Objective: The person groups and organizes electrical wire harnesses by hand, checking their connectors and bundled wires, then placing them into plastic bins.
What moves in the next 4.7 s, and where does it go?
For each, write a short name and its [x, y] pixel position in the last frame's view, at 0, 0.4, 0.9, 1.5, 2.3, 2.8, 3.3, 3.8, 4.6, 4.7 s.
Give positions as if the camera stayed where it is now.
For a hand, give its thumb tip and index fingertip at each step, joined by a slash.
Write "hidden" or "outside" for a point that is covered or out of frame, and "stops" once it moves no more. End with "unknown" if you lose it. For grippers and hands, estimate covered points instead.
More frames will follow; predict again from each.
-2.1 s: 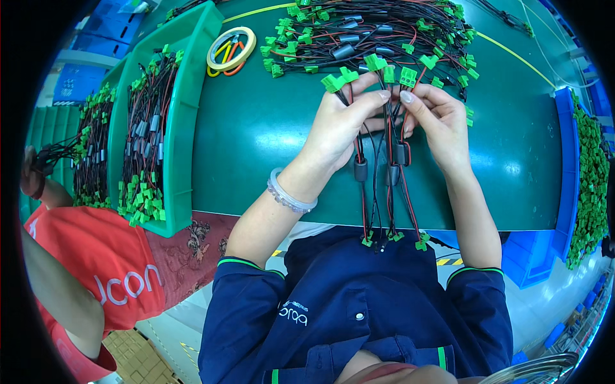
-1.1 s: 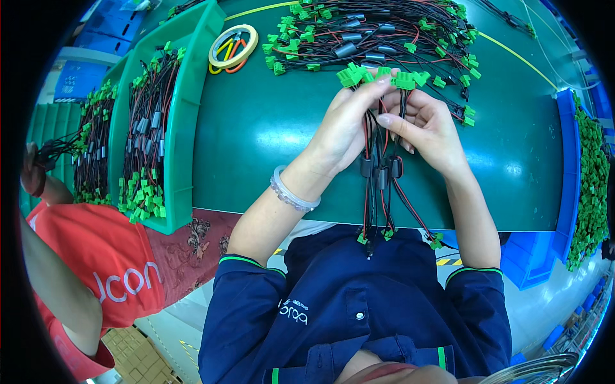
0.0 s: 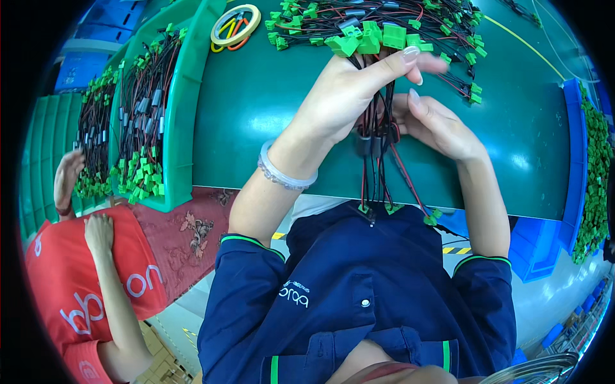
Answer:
bunch of black and red wire harnesses with green connectors: [378, 136] [398, 167] [405, 174] [395, 163] [352, 87] [356, 87] [359, 92] [367, 103] [371, 125] [372, 125]
left hand: [410, 53]/[417, 76] [390, 35]/[404, 63] [403, 47]/[427, 52] [415, 36]/[435, 48] outside outside outside outside [360, 26]/[401, 34] [363, 27]/[397, 31]
right hand: [399, 102]/[373, 110] [395, 124]/[384, 168] [410, 148]/[387, 164] [404, 120]/[376, 143] [376, 189]/[345, 209] [388, 196]/[338, 191] [393, 204]/[336, 187] [388, 225]/[349, 218] [396, 59]/[408, 67] [395, 68]/[404, 73]

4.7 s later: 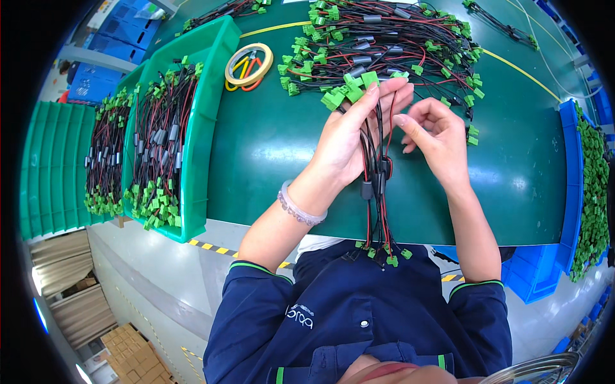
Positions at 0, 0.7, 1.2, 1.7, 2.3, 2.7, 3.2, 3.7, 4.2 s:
bunch of black and red wire harnesses with green connectors: [377, 173] [377, 176] [382, 177] [386, 181] [385, 179] [384, 180] [387, 182] [395, 182] [396, 183]
left hand: [370, 81]/[400, 81] [382, 102]/[388, 94] [376, 93]/[394, 91] [381, 91]/[405, 105] [365, 86]/[390, 91] [363, 90]/[386, 96] [354, 83]/[408, 92] [364, 85]/[389, 92] [374, 91]/[393, 94]
right hand: [397, 119]/[406, 122] [390, 127]/[389, 132] [391, 125]/[387, 125] [407, 117]/[395, 138] [394, 124]/[383, 126] [386, 131]/[386, 131] [387, 125]/[383, 124] [389, 125]/[394, 125] [397, 117]/[392, 121]

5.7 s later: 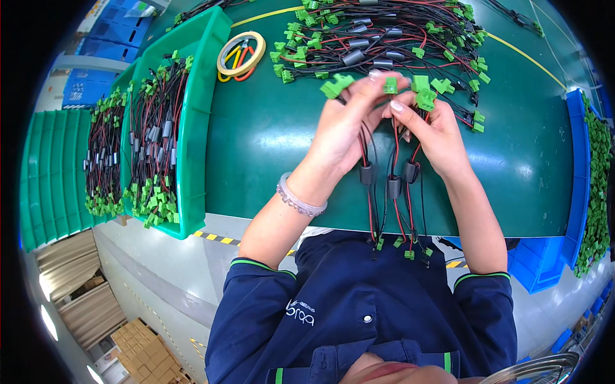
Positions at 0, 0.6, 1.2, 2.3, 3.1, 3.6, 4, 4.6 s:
bunch of black and red wire harnesses with green connectors: [394, 173] [404, 170] [409, 173] [405, 176] [405, 179] [406, 175] [379, 159] [395, 178]
left hand: [376, 73]/[397, 77] [361, 74]/[404, 77] [367, 75]/[386, 76] [380, 80]/[384, 70] [377, 81]/[388, 81] [388, 81]/[423, 84] [413, 106]/[413, 99] [395, 96]/[423, 125]
right hand: [389, 112]/[387, 115] [383, 110]/[386, 107] [386, 115]/[384, 111] [390, 110]/[391, 121] [389, 111]/[392, 119] [407, 98]/[402, 91] [446, 114]/[434, 104] [433, 167]/[399, 155]

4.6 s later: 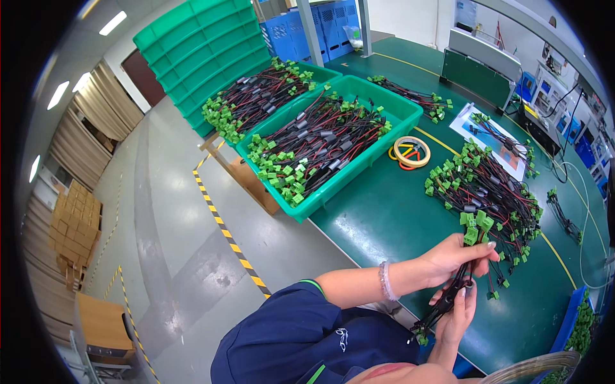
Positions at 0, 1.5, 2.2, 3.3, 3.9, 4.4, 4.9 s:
bunch of black and red wire harnesses with green connectors: [458, 282] [448, 303] [450, 294] [435, 259] [483, 288] [444, 278] [446, 281]
left hand: [491, 237]/[491, 258] [473, 251]/[480, 268] [465, 238]/[478, 244] [431, 206]/[454, 215] [466, 267]/[475, 257] [458, 236]/[461, 255] [461, 247]/[467, 250]
right hand: [478, 288]/[461, 275] [444, 315]/[453, 296] [439, 318]/[461, 274] [437, 320]/[430, 319] [532, 320]/[504, 289] [440, 293]/[437, 281] [431, 300]/[447, 281]

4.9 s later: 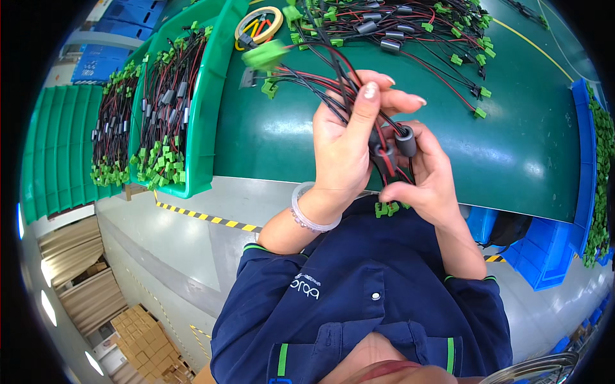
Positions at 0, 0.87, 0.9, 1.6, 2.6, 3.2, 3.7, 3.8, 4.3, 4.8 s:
bunch of black and red wire harnesses with green connectors: [382, 139] [387, 150] [388, 156] [389, 137] [398, 131] [400, 133] [403, 134] [402, 135] [403, 132] [395, 129]
left hand: [362, 84]/[383, 79] [297, 50]/[336, 32] [291, 44]/[329, 25] [352, 27]/[374, 16] [392, 32]/[409, 36] [385, 28]/[412, 36] [395, 35]/[407, 37] [395, 38]/[404, 40] [371, 23]/[417, 34] [381, 30]/[387, 27]
right hand: [381, 176]/[391, 134] [387, 165]/[376, 138] [392, 165]/[377, 136] [382, 54]/[381, 58] [416, 67]/[431, 79] [410, 62]/[407, 75] [407, 68]/[412, 72] [407, 69]/[413, 76] [401, 64]/[407, 67] [410, 78]/[414, 77]

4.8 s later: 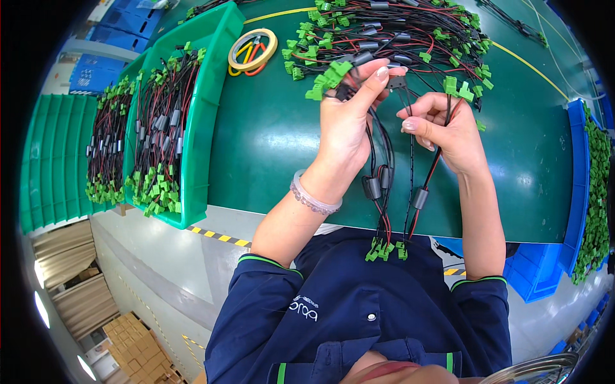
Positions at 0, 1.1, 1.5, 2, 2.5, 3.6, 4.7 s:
bunch of black and red wire harnesses with green connectors: [386, 173] [391, 173] [393, 174] [391, 177] [390, 176] [395, 175] [400, 183]
left hand: [379, 68]/[385, 63] [367, 60]/[399, 61] [375, 68]/[393, 64] [344, 60]/[419, 70] [380, 66]/[403, 74] [374, 61]/[399, 70] [395, 80]/[400, 69]
right hand: [405, 121]/[409, 117] [403, 97]/[396, 100] [397, 109]/[398, 111] [393, 110]/[393, 110] [399, 109]/[402, 118] [398, 103]/[391, 102] [397, 117]/[394, 118]

